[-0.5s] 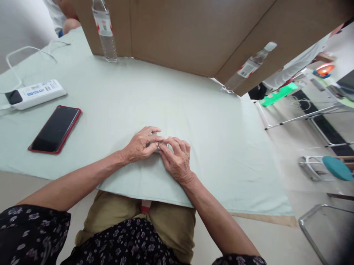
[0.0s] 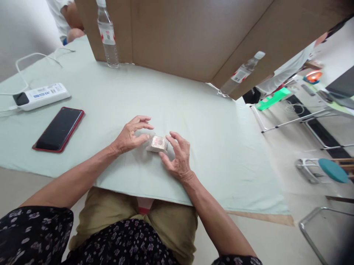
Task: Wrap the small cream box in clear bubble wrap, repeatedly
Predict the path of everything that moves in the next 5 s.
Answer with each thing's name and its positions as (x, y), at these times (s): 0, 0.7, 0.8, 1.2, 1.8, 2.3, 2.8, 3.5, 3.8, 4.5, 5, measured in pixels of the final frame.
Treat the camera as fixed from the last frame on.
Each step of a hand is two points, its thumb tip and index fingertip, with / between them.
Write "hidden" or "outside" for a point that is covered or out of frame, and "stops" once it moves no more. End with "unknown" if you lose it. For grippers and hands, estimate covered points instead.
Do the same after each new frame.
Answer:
small cream box: (158, 144) (160, 140) (162, 141) (160, 140) (160, 140) (162, 141) (164, 145) (161, 158) (157, 160) (167, 144) (167, 144)
clear bubble wrap sheet: (157, 144) (160, 139) (161, 141) (159, 139) (159, 140) (160, 141) (163, 144) (165, 146) (162, 148) (164, 139) (168, 135)
left hand: (149, 136)/(154, 130) (158, 146)/(162, 127) (159, 148)/(162, 127) (157, 146)/(160, 124) (156, 147)/(158, 125) (155, 147)/(161, 127) (156, 149)/(166, 130) (162, 149)/(163, 139) (161, 144)/(164, 136) (159, 139)/(151, 136) (142, 126)/(142, 123)
right hand: (161, 151)/(165, 137) (164, 147)/(161, 140) (165, 147)/(165, 136) (161, 149)/(159, 137) (162, 147)/(162, 137) (169, 143)/(165, 140) (171, 141)/(168, 142) (175, 113)/(173, 115) (184, 116)/(184, 121) (174, 134)/(171, 137) (192, 129)/(196, 123)

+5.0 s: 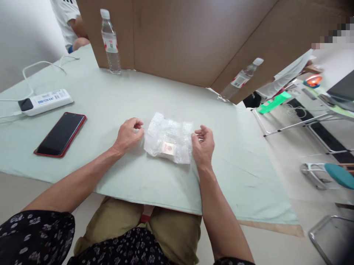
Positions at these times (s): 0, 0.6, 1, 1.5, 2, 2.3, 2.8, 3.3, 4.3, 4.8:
small cream box: (168, 149) (168, 149) (179, 147) (219, 156) stops
clear bubble wrap sheet: (169, 140) (164, 151) stops
left hand: (143, 131)/(143, 128) (152, 160)/(155, 157) (158, 165)/(161, 146) (160, 166)/(161, 145) (157, 173)/(161, 141) (163, 186)/(168, 159) (163, 199)/(167, 172) (155, 174)/(152, 173) (162, 166)/(163, 148) (146, 148)/(150, 145)
right hand: (193, 135)/(197, 128) (181, 174)/(178, 172) (175, 151)/(178, 139) (185, 158)/(190, 142) (176, 179)/(184, 154) (178, 177)/(185, 156) (189, 176)/(186, 178) (195, 172)/(191, 169) (195, 172)/(191, 170) (201, 173)/(199, 166)

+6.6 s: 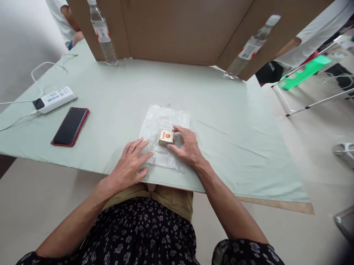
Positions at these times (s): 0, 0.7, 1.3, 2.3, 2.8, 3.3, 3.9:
small cream box: (166, 138) (168, 138) (166, 136) (165, 139) (164, 141) (155, 141) (155, 141)
clear bubble wrap sheet: (164, 138) (168, 128) (166, 127) stops
left hand: (145, 164)/(154, 156) (159, 137)/(159, 137) (164, 134)/(161, 138) (163, 136)/(162, 141) (162, 136)/(161, 141) (141, 138)/(140, 132) (147, 137)/(141, 131)
right hand: (168, 145)/(171, 127) (177, 143)/(179, 139) (173, 136)/(177, 140) (172, 140)/(177, 144) (170, 144)/(168, 140) (161, 146)/(158, 141) (161, 146)/(157, 141)

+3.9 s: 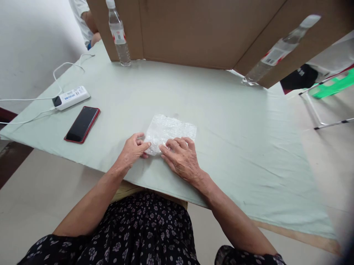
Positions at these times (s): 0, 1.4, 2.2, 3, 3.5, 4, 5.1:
small cream box: (159, 148) (174, 154) stops
clear bubble wrap sheet: (170, 135) (180, 142) (174, 138) (173, 137) (174, 140) (174, 140) (176, 145)
left hand: (151, 142)/(146, 135) (168, 152)/(172, 152) (168, 153)/(172, 151) (173, 153)/(175, 144) (171, 153)/(176, 141) (170, 152)/(179, 148) (169, 151)/(173, 146)
right hand: (164, 152)/(161, 148) (184, 155)/(197, 142) (174, 149)/(185, 135) (177, 154)/(173, 134) (183, 147)/(184, 131) (181, 142)/(180, 130) (171, 133)/(177, 136)

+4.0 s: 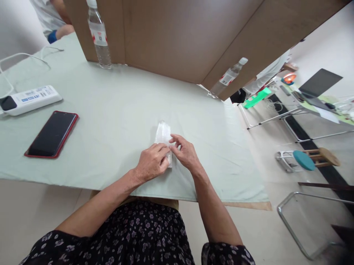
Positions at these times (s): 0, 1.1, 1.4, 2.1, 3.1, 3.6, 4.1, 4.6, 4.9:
small cream box: (168, 159) (167, 158) (164, 160) (163, 166) (161, 144) (162, 147) (162, 149) (164, 151) (162, 146)
clear bubble wrap sheet: (164, 144) (168, 149) (163, 156) (163, 163) (162, 139) (162, 140) (161, 145) (164, 147) (162, 145)
left hand: (164, 156)/(171, 151) (162, 155)/(165, 150) (163, 155)/(160, 143) (159, 160)/(165, 153) (162, 143)/(165, 134) (162, 143)/(161, 131) (160, 146)/(160, 133) (164, 148)/(167, 141) (162, 140)/(163, 137)
right hand: (171, 146)/(169, 135) (167, 138)/(170, 141) (168, 156)/(164, 157) (166, 166)/(158, 163) (161, 144)/(165, 125) (162, 141)/(165, 127) (167, 137)/(166, 128) (169, 134)/(170, 129) (168, 137)/(167, 138)

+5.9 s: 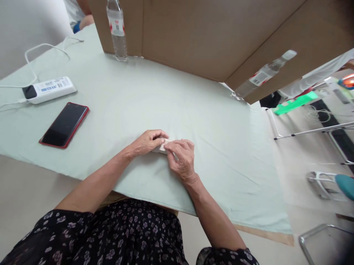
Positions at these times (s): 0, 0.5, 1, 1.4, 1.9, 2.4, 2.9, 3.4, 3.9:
small cream box: (163, 147) (164, 147) (163, 149) (166, 148) (168, 146) (167, 145) (169, 148) (167, 147) (170, 152)
clear bubble wrap sheet: (163, 146) (164, 147) (163, 148) (165, 147) (168, 146) (166, 145) (168, 148) (166, 147) (173, 148)
left hand: (165, 141)/(168, 141) (165, 142)/(167, 142) (166, 140)/(165, 143) (166, 138)/(165, 139) (164, 152)/(172, 132) (159, 151)/(168, 130) (161, 153)/(174, 133) (162, 153)/(174, 133) (170, 158)/(181, 133)
right hand: (169, 149)/(163, 149) (171, 147)/(167, 143) (167, 149)/(164, 147) (179, 144)/(178, 138) (168, 153)/(170, 135) (174, 149)/(174, 140) (176, 144)/(172, 143) (172, 148)/(170, 145) (191, 140)/(187, 141)

